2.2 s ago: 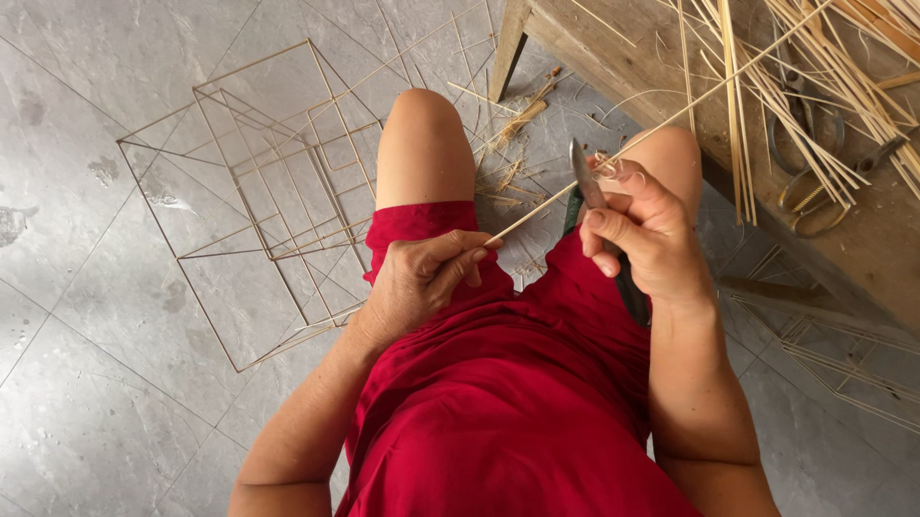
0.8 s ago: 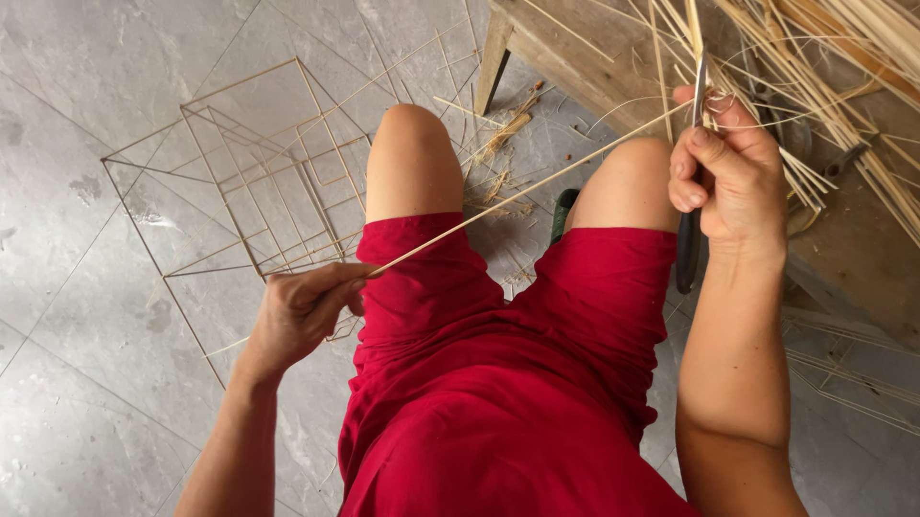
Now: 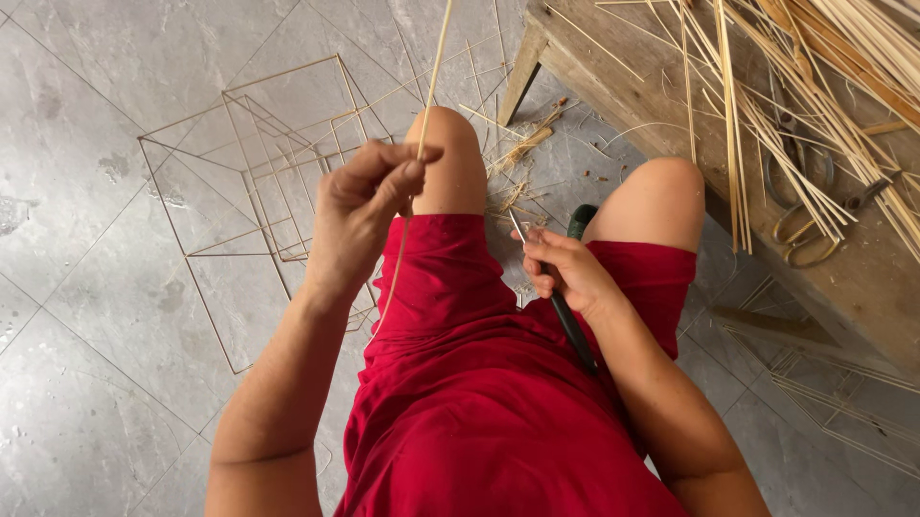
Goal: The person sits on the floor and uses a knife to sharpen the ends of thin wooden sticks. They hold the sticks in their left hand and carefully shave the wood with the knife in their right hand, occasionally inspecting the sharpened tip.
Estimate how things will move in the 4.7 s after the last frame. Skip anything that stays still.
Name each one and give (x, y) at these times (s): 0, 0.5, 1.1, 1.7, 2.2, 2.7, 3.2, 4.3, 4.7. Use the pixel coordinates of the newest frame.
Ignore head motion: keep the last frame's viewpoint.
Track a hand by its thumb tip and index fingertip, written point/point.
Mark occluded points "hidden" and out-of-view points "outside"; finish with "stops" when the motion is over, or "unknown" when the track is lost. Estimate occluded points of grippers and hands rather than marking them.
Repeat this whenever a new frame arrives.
black-handled knife: (555, 294) (597, 300) (558, 271) (561, 272) (631, 243) (732, 202) (612, 229) (510, 279) (535, 276)
thin bamboo stick: (423, 141) (355, 3) (551, 176) (546, 197) (582, 185) (347, 235) (280, 155) (402, 199) (304, 207)
thin bamboo stick: (377, 103) (377, 103) (377, 103) (377, 103) (377, 103) (377, 103) (377, 103) (464, 195) (518, 203)
left hand: (413, 162)/(429, 150) outside/(210, 0) (487, 188)/(495, 176) (507, 220)/(511, 205) (434, 261)/(443, 255) (318, 241)/(332, 237) (303, 153)/(295, 142) (426, 249)/(433, 245) (346, 186)/(355, 173)
right hand: (532, 245)/(516, 232) (593, 270)/(582, 221) (548, 248)/(537, 183) (545, 246)/(531, 200) (626, 206)/(616, 159) (764, 144)/(773, 119) (610, 181)/(600, 151) (483, 251)/(463, 206) (511, 241)/(490, 210)

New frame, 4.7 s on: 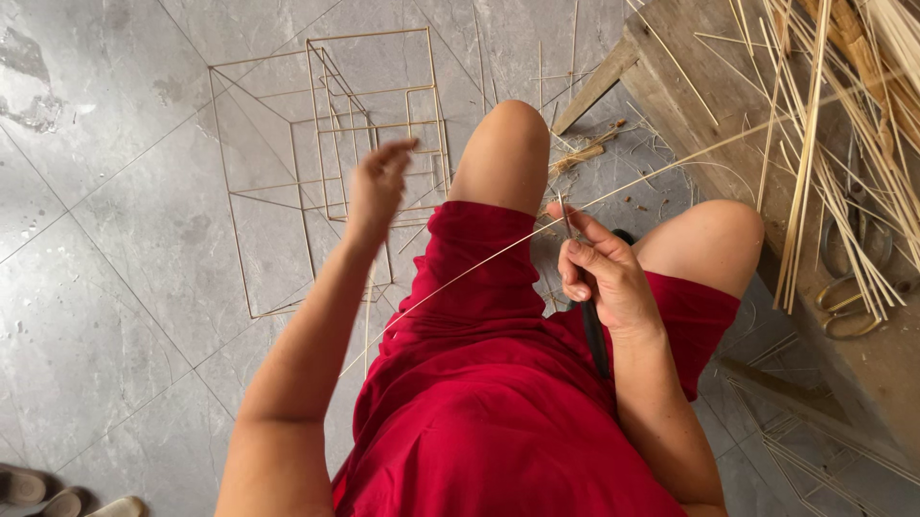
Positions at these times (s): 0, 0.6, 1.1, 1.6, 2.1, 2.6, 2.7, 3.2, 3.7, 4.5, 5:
black-handled knife: (582, 284) (575, 288) (580, 290) (598, 298) (630, 302) (747, 286) (763, 282) (775, 268) (666, 284) (634, 306) (677, 296)
thin bamboo stick: (374, 165) (371, 142) (441, 121) stops
thin bamboo stick: (582, 210) (580, 213) (605, 208) (638, 205) (677, 213) (675, 251) (662, 252) (593, 257) (428, 151) (539, 149) (620, 215)
left hand: (408, 156)/(418, 146) (371, 135)/(369, 118) (490, 213)/(497, 193) (567, 255)/(569, 255) (549, 292)/(551, 286) (469, 320)/(476, 314) (451, 321)/(459, 316) (391, 317)/(405, 313) (395, 194)/(406, 198) (540, 129)/(542, 128) (599, 266)/(605, 246)
right hand: (569, 245)/(551, 211) (563, 247)/(541, 219) (573, 253)/(551, 223) (582, 272)/(575, 239) (616, 277)/(603, 244) (754, 257)/(736, 221) (770, 248)/(753, 215) (788, 222)/(784, 195) (671, 235)/(674, 186) (643, 280)/(629, 223) (695, 267)/(685, 212)

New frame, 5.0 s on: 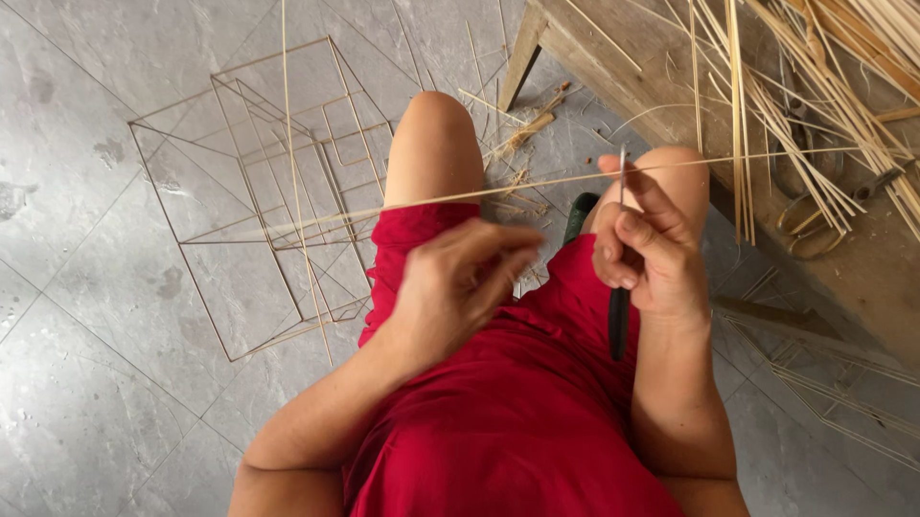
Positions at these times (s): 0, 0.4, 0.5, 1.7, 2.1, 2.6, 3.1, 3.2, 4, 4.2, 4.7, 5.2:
black-handled knife: (620, 253) (627, 248) (597, 260) (609, 243) (658, 215) (667, 200) (607, 231) (589, 238) (543, 263) (556, 257) (634, 213) (710, 186)
thin bamboo stick: (553, 181) (573, 185) (558, 196) (545, 204) (494, 225) (427, 254) (395, 195) (403, 199) (495, 213) (499, 220) (476, 247) (452, 256)
left hand: (524, 245)/(527, 223) (493, 225)/(501, 215) (504, 233)/(511, 224) (463, 253)/(474, 252) (394, 281)/(408, 275) (349, 296)/(363, 291) (352, 247)/(368, 235) (376, 237)/(392, 224) (456, 256)/(476, 251) (455, 265)/(476, 261) (429, 282)/(449, 279) (397, 285)/(416, 287)
right hand: (628, 219)/(608, 165) (634, 214)/(616, 158) (593, 225)/(575, 176) (599, 211)/(583, 174) (658, 175)/(646, 141) (672, 152)/(663, 122) (593, 190)/(591, 140) (572, 201)/(567, 151) (519, 237)/(503, 190) (534, 229)/(517, 193) (622, 172)/(605, 140) (707, 134)/(696, 108)

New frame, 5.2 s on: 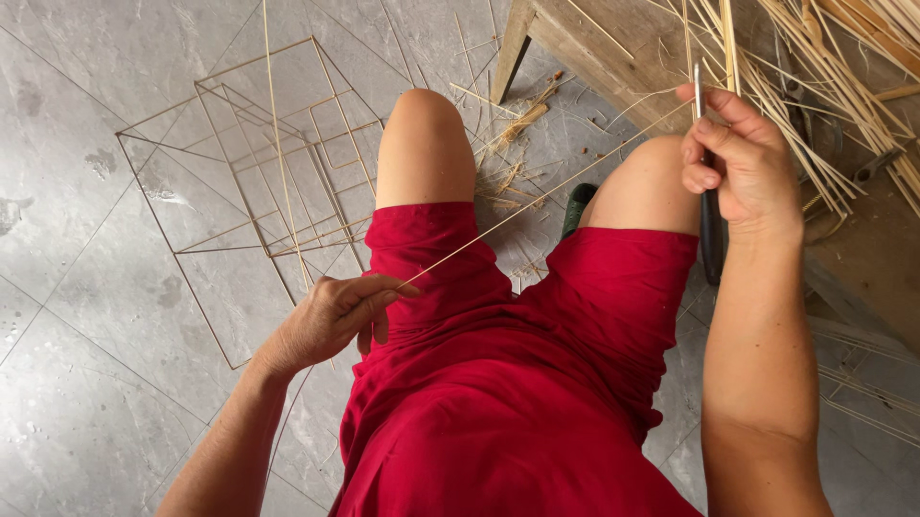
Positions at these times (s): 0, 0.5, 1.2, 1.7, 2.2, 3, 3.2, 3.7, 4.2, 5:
black-handled knife: (706, 175) (645, 220) (543, 262) (555, 240) (574, 228) (571, 225) (569, 221) (658, 129) (675, 116) (592, 188)
thin bamboo stick: (280, 161) (280, 161) (280, 161) (280, 161) (280, 161) (289, 158) (286, 155) (277, 135) stops
thin bamboo stick: (446, 258) (357, 210) (511, 180) (497, 190) (268, 160) (284, 137) (283, 141) (276, 128) stops
left hand: (391, 291)/(412, 291) (336, 252)/(357, 246) (481, 214)/(501, 212) (470, 224)/(489, 224) (255, 154)/(272, 142) (284, 144)/(280, 140) (285, 147)/(277, 138) (297, 140)/(293, 127) (472, 136)/(483, 125) (490, 102)/(483, 56)
right hand: (700, 122)/(687, 96) (632, 176)/(607, 150) (518, 237)/(503, 177) (536, 205)/(525, 162) (559, 183)/(547, 152) (550, 181)/(537, 156) (552, 177)/(541, 150) (675, 70)/(667, 64) (682, 56)/(693, 59) (564, 131)/(568, 130)

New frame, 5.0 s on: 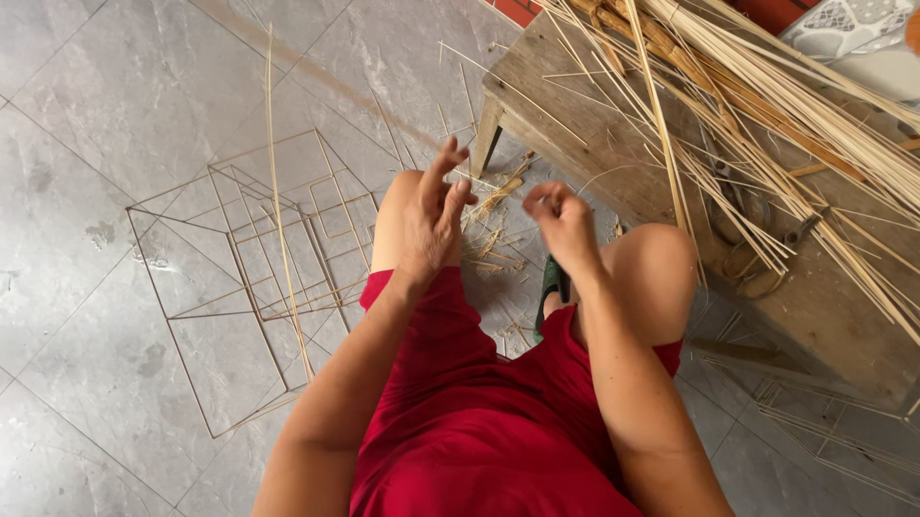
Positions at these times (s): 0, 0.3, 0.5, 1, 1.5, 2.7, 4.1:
black-handled knife: (558, 251) (548, 255) (539, 255) (614, 274) (613, 333) (590, 349) (572, 329)
wider bamboo strip: (359, 98) (405, 89) (415, 77) (535, 219) (559, 272) (548, 281) (560, 244)
left hand: (462, 181)/(456, 145) (414, 88)/(420, 52) outside (531, 227)/(542, 215) (547, 272)/(561, 256) (567, 287)/(584, 253) (552, 260)/(548, 248)
right hand: (531, 203)/(534, 202) (516, 227)/(518, 224) (511, 228)/(511, 225) (623, 239)/(599, 197) (636, 323)/(621, 235) (613, 339)/(597, 256) (586, 298)/(573, 230)

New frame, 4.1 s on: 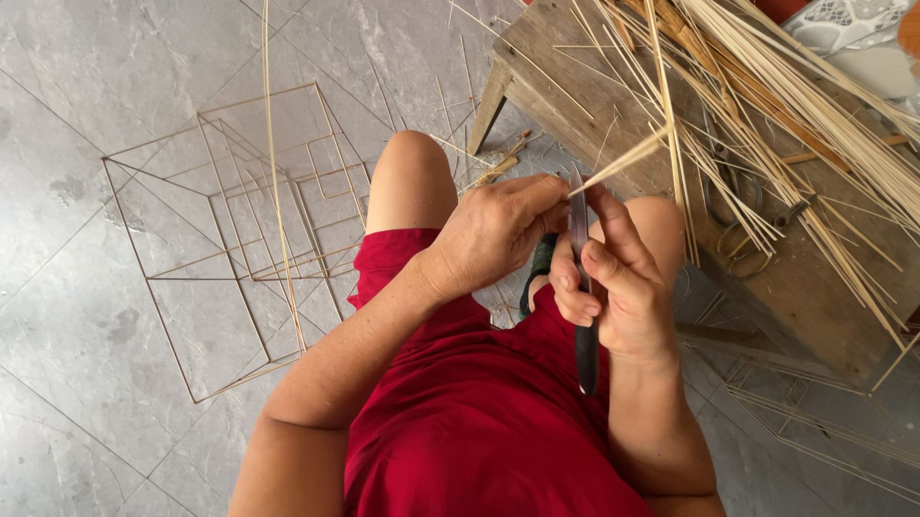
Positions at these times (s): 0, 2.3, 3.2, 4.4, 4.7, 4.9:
black-handled knife: (582, 279) (536, 273) (646, 247) (522, 256) stops
wider bamboo strip: (578, 190) (484, 77) (501, 61) (498, 76) (495, 53) (512, 59)
split-off bamboo sliver: hidden hidden (640, 142) (644, 64) stops
left hand: (563, 213)/(560, 201) (471, 6)/(474, 27) (553, 134)/(564, 132) (507, 47)/(508, 31) outside (533, 24)/outside
right hand: (598, 247)/(587, 181) (533, 220)/(522, 212) (617, 194)/(609, 197) (496, 211)/(490, 215) (491, 235)/(490, 241) (502, 218)/(505, 219)

